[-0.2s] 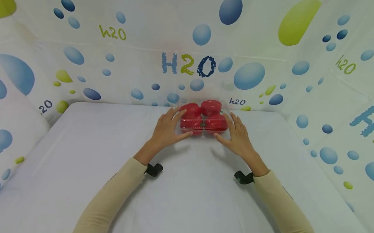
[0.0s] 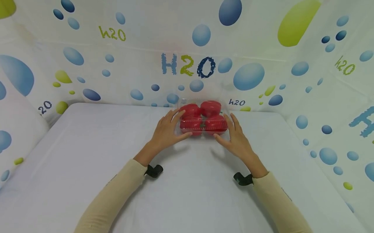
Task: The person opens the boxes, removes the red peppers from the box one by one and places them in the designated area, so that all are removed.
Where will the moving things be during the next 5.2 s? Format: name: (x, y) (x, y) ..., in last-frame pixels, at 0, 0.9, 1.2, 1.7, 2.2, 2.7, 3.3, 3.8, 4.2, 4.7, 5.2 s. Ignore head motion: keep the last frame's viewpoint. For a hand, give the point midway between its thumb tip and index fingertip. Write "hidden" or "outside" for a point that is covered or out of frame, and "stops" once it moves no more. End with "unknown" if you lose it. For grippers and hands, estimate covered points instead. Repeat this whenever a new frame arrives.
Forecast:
right hand: (213, 125) (217, 124) (220, 124) stops

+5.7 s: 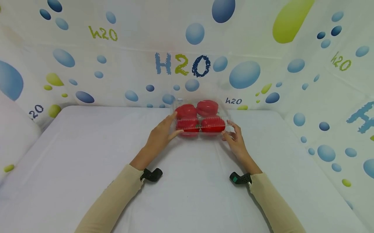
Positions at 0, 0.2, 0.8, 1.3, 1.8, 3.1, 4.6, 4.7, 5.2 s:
right hand: (218, 126) (218, 126) (218, 126) (218, 126) (219, 127) (218, 127) (208, 123) (208, 123) (204, 124)

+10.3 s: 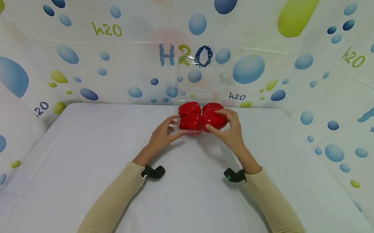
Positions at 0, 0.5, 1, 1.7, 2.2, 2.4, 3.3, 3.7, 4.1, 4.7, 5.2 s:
red bell pepper: (214, 120) (211, 122) (205, 125) (199, 130) (196, 134) (194, 135) (189, 143) (188, 146) (185, 150) (184, 151) (181, 154)
right hand: (204, 118) (201, 122) (196, 125) (191, 130) (187, 134) (186, 136) (180, 144) (179, 147) (176, 152) stops

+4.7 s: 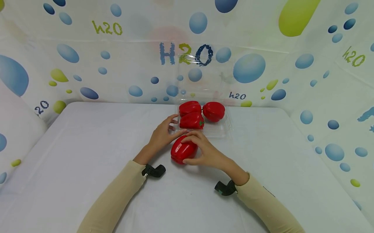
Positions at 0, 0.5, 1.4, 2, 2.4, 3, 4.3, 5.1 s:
right hand: (177, 152) (178, 150) (182, 143) (185, 137) (190, 131) (192, 129) (190, 121) (188, 120)

